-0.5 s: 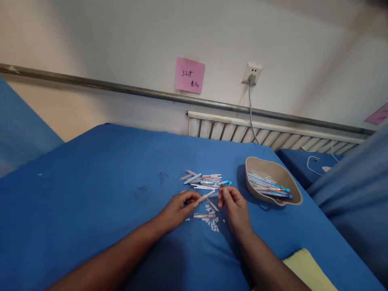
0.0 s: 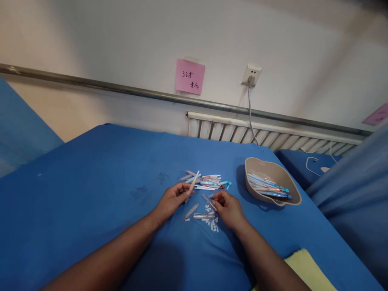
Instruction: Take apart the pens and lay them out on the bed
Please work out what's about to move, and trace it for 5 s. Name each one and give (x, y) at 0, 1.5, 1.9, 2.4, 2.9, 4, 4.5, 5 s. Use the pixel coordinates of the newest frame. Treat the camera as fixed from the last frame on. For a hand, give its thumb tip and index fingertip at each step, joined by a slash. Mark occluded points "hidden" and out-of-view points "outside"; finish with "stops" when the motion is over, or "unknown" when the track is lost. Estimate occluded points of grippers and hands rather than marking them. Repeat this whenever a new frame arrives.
gray pen front with white refill: (192, 186) (195, 186) (197, 189) (197, 192) (196, 189) (196, 186) (197, 190) (199, 192)
translucent gray pen barrel: (212, 196) (215, 196) (224, 189) (220, 190) (218, 191) (207, 211) stops
left hand: (194, 192)/(195, 190) (196, 193)/(194, 194) (197, 196)/(195, 196) (198, 198)/(198, 198) (197, 196)/(196, 195) (196, 194)/(195, 193) (197, 196)/(197, 196) (197, 197)/(200, 194)
right hand: (213, 203)/(212, 201) (221, 200)/(215, 196) (224, 186)/(222, 186) (223, 190)/(220, 185) (217, 192)/(217, 188) (225, 190)/(221, 180) (222, 190)/(219, 185) (223, 188)/(223, 188)

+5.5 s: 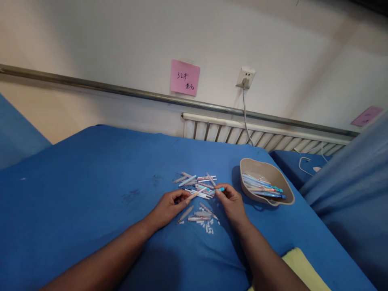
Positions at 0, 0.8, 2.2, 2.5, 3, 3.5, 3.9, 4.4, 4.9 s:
gray pen front with white refill: (195, 195) (194, 198) (194, 202) (193, 203) (192, 203) (192, 201) (192, 200) (191, 210) (190, 211)
light blue pen barrel: (218, 191) (220, 191) (208, 200) (208, 201) (209, 201) (218, 198) (219, 197) (207, 206) (209, 205)
left hand: (192, 200)/(195, 197) (193, 202)/(197, 200) (192, 202)/(191, 209) (192, 201)/(189, 212) (194, 204)/(194, 206) (194, 204)/(193, 204) (193, 203)/(192, 202) (198, 211)/(202, 209) (198, 211)/(199, 210)
right hand: (217, 191)/(215, 189) (219, 189)/(218, 191) (207, 202)/(206, 201) (207, 205)/(206, 202) (207, 204)/(206, 203) (213, 198)/(214, 198) (218, 193)/(218, 198) (206, 204)/(205, 207) (208, 205)/(208, 207)

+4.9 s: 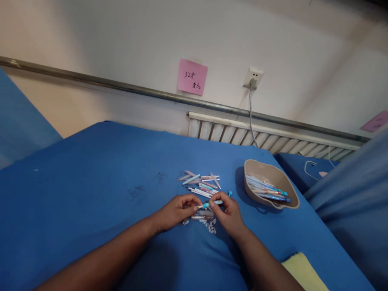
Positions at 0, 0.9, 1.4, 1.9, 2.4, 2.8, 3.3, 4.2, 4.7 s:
gray pen front with white refill: (193, 209) (197, 198) (197, 199) (196, 200) (197, 207) (198, 204) (200, 200) (201, 201) (203, 203)
light blue pen barrel: (212, 204) (216, 196) (216, 195) (223, 195) (209, 204) (212, 202) (214, 200) (216, 197) (216, 197)
left hand: (202, 209)/(202, 208) (196, 200)/(197, 201) (197, 201)/(197, 200) (197, 202)/(198, 202) (201, 210)/(198, 206) (199, 199)/(198, 200) (198, 197)/(195, 203) (200, 206)/(197, 204) (201, 206)/(201, 207)
right hand: (211, 204)/(211, 206) (215, 195)/(216, 194) (215, 194)/(215, 191) (218, 193)/(218, 195) (205, 207)/(204, 206) (206, 205)/(206, 204) (209, 201)/(208, 201) (210, 202)/(211, 194) (209, 200)/(209, 199)

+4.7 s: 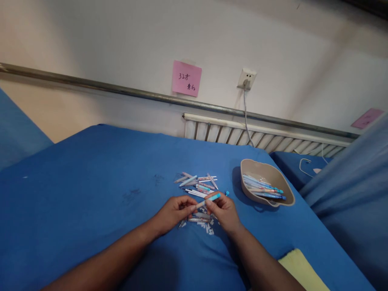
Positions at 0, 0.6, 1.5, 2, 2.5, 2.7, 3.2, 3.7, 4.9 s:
gray pen front with white refill: (200, 205) (196, 201) (188, 192) (193, 204) (193, 204) (193, 205) (194, 205) (194, 205) (209, 195)
light blue pen barrel: (213, 198) (205, 194) (194, 186) (203, 199) (204, 200) (204, 201) (204, 201) (204, 200) (220, 191)
turquoise pen end cap: (227, 193) (227, 193) (226, 193) (219, 193) (217, 194) (217, 194) (215, 196) (215, 196) (232, 187)
left hand: (198, 208)/(199, 209) (198, 205)/(196, 206) (190, 191)/(192, 197) (196, 204)/(198, 209) (196, 206)/(197, 210) (196, 206)/(197, 210) (197, 207)/(197, 211) (197, 207)/(195, 210) (215, 195)/(215, 198)
right hand: (207, 201)/(206, 201) (211, 200)/(211, 192) (227, 196)/(225, 193) (217, 195)/(217, 189) (215, 196)/(217, 190) (215, 197)/(216, 190) (213, 200)/(213, 193) (214, 198)/(212, 194) (224, 183)/(214, 191)

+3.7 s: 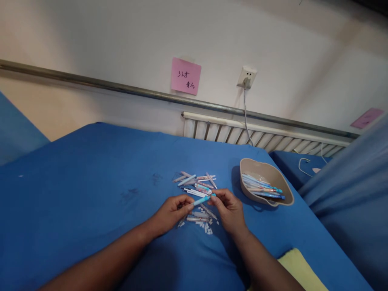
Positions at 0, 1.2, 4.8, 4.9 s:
gray pen front with white refill: (192, 205) (207, 195) hidden hidden
light blue pen barrel: (202, 200) (219, 191) hidden hidden
turquoise pen end cap: (213, 196) (232, 187) hidden hidden
left hand: (196, 207)/(194, 210) (214, 195)/(213, 198) unknown
right hand: (213, 198)/(211, 194) (223, 183)/(213, 191) (211, 198)/(212, 200) (212, 196)/(213, 199)

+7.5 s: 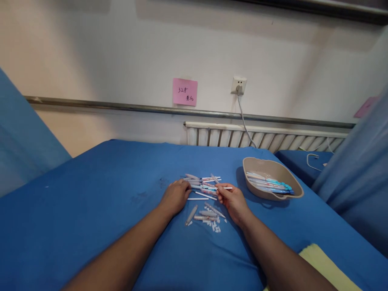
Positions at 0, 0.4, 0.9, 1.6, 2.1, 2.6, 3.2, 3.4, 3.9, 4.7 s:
white pen refill: (219, 189) (220, 188) (218, 191) (220, 189) (216, 193) (217, 193) (230, 183) (229, 183) (226, 184) (222, 189)
gray tapered pen grip: (192, 214) (192, 214) (192, 214) (192, 214) (192, 214) (192, 214) (192, 214) (192, 212) (196, 204) (198, 205)
left hand: (190, 190)/(191, 191) (189, 191)/(189, 194) (192, 195)/(192, 196) (201, 198)/(200, 199) (203, 200)/(201, 201) (203, 197)/(200, 195) (200, 200)/(199, 202) (196, 210)/(196, 207) (198, 199)/(199, 195) (202, 200)/(199, 196)
right hand: (218, 187)/(217, 187) (218, 188)/(217, 188) (217, 189)/(215, 191) (219, 187)/(216, 189) (214, 190)/(213, 195) (211, 193)/(209, 197) (224, 181)/(223, 184) (225, 181)/(223, 183) (222, 183)/(221, 186) (218, 189)/(217, 191)

